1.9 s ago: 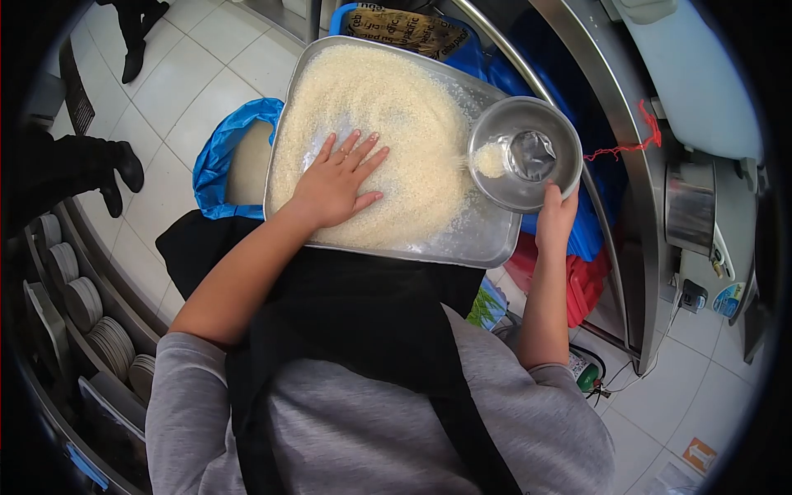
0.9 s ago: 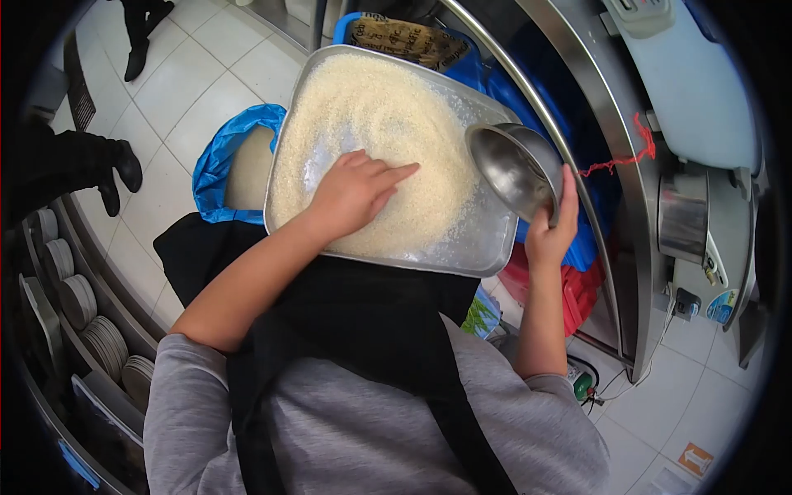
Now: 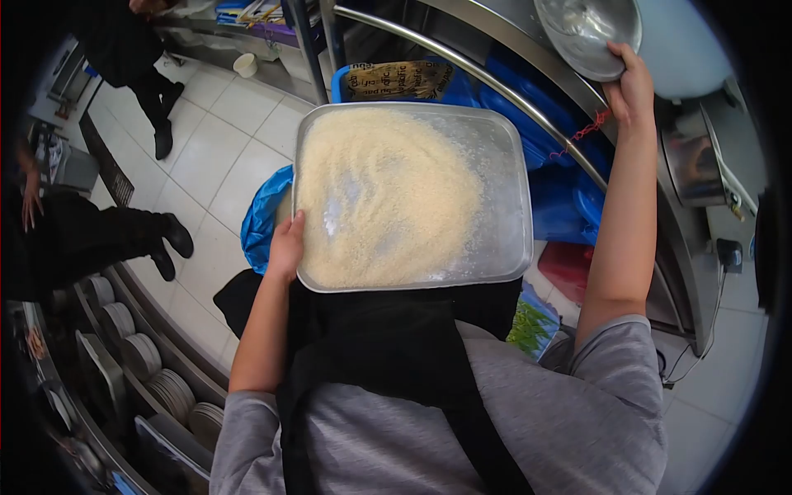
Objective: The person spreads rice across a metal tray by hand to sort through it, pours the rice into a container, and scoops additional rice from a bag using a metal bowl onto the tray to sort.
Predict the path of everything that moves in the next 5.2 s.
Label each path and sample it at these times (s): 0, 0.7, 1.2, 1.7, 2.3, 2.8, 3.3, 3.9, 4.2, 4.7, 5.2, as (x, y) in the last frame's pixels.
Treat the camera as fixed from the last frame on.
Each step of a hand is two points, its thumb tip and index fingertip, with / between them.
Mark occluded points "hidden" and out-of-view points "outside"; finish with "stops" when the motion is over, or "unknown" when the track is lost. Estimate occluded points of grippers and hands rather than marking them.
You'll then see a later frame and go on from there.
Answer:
rectangular metal tray: (412, 196) (352, 201) (363, 182) (407, 173) (364, 168) (411, 205) (420, 206) stops
round metal bowl: (589, 27) (574, 54) (583, 59) (566, 51) (579, 57) (600, 26) (302, 198) (268, 223) (292, 225) (305, 246) (297, 242)
left hand: (299, 213)/(311, 215) (232, 229)/(246, 230) (283, 174)/(284, 169) (367, 177)/(373, 138) (249, 207)/(246, 160) (294, 245)/(300, 218) (254, 268)/(242, 216) (268, 235)/(269, 210) (288, 234)/(289, 218) (287, 258)/(295, 237) (275, 252)/(276, 229)
right hand: (611, 41)/(602, 37) (621, 49)/(611, 42) (649, 57)/(635, 44) (649, 57)/(632, 33) (648, 55)/(633, 37) (639, 49)/(627, 40) (373, 164)/(377, 158) (484, 27)/outside (468, 25)/outside stops

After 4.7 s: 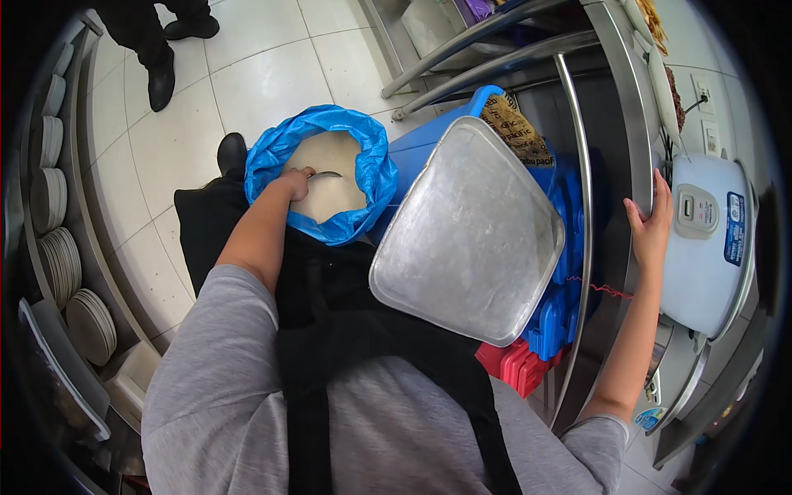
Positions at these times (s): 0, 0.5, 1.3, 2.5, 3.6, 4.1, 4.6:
round metal bowl: (322, 188) (325, 183) (301, 160) (517, 274) (536, 276) stops
left hand: (296, 188)/(314, 171) (297, 179)/(310, 153) (266, 161)/(270, 141) (436, 271)/(454, 254) (415, 303)/(439, 265) (415, 302)/(436, 263) (422, 277)/(473, 267)
right hand: (632, 198)/(656, 169) (633, 200)/(659, 173) (632, 203)/(661, 176) (536, 293)/(525, 277) (545, 304)/(539, 288) stops

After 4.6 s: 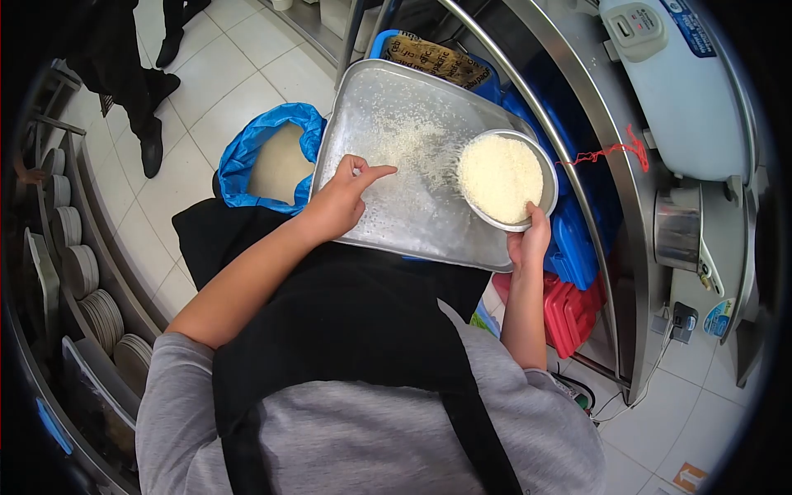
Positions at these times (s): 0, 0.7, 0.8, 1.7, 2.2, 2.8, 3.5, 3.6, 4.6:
round metal bowl: (507, 179) (516, 185) (517, 184) (524, 193) (527, 189) (526, 191) (518, 190) stops
left hand: (352, 200)/(393, 172) (355, 199)/(391, 180) (369, 202)/(394, 178) (404, 143)/(407, 106) unknown
right hand: (529, 204)/(523, 193) (534, 209)/(530, 198) (536, 209)/(533, 198) (544, 218)/(539, 208) (546, 214)/(539, 204) (546, 215)/(542, 204) (537, 215)/(534, 205) stops

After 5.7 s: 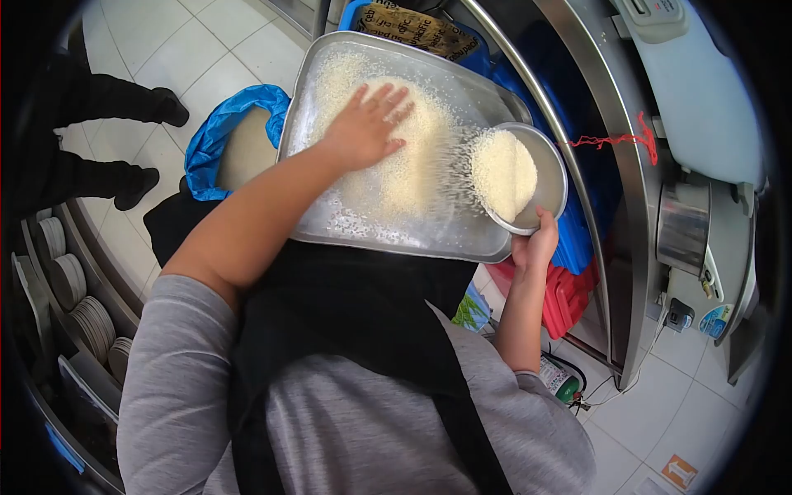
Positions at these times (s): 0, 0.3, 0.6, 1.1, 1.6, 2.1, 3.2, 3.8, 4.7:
round metal bowl: (520, 178) (514, 173) (514, 170) (519, 178) (521, 170) (520, 172) (523, 161) (527, 164) (528, 156)
left hand: (402, 142)/(414, 105) (369, 152)/(376, 109) (379, 196)/(386, 151) (383, 166)/(379, 116) (388, 155)/(393, 110) (380, 207)/(395, 165) (410, 215)/(434, 190) (377, 170)/(398, 136) unknown
right hand: (540, 207)/(540, 192) (539, 202)/(538, 187) (536, 200)/(534, 186) (540, 208)/(540, 194) (542, 199)/(543, 186) (544, 203)/(543, 189) (544, 193)/(544, 179) (548, 197)/(550, 182) (549, 188)/(553, 171)

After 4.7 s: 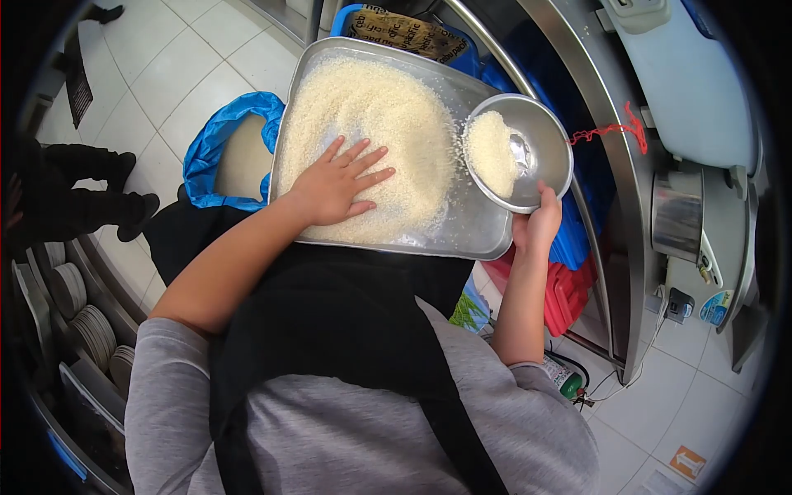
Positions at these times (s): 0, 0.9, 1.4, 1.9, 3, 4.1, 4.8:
round metal bowl: (519, 152) (518, 149) (501, 129) (477, 103) (519, 139) (515, 136) (509, 134)
right hand: (541, 182)/(544, 166) (542, 180)/(543, 164) (534, 159)/(532, 143) (514, 130)/(518, 109) (548, 170)/(550, 155) (546, 165)/(549, 148) (540, 162)/(544, 144)

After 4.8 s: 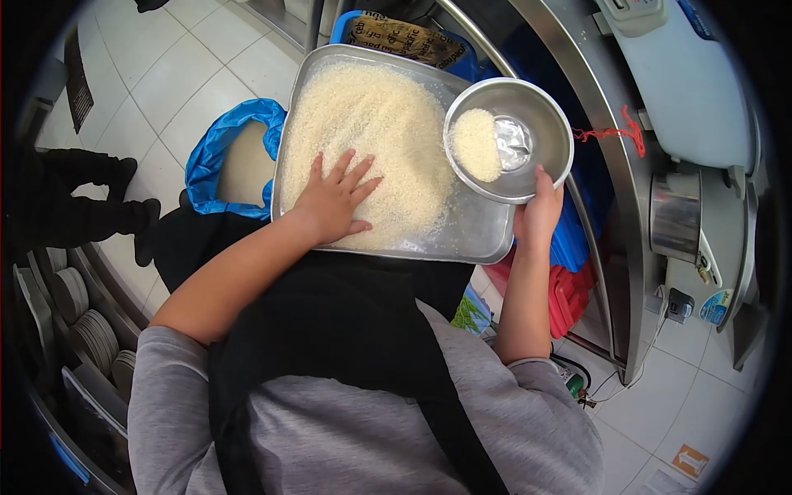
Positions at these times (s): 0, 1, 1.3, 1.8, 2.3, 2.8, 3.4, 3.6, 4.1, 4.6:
rectangular metal tray: (395, 155) (395, 155) (395, 155) (395, 155) (395, 155) (395, 155) (395, 155) (395, 155) (403, 159) (325, 149)
round metal bowl: (509, 140) (507, 142) (514, 143) (514, 142) (514, 142) (511, 136) (508, 146) (482, 154) (604, 160) (626, 121)

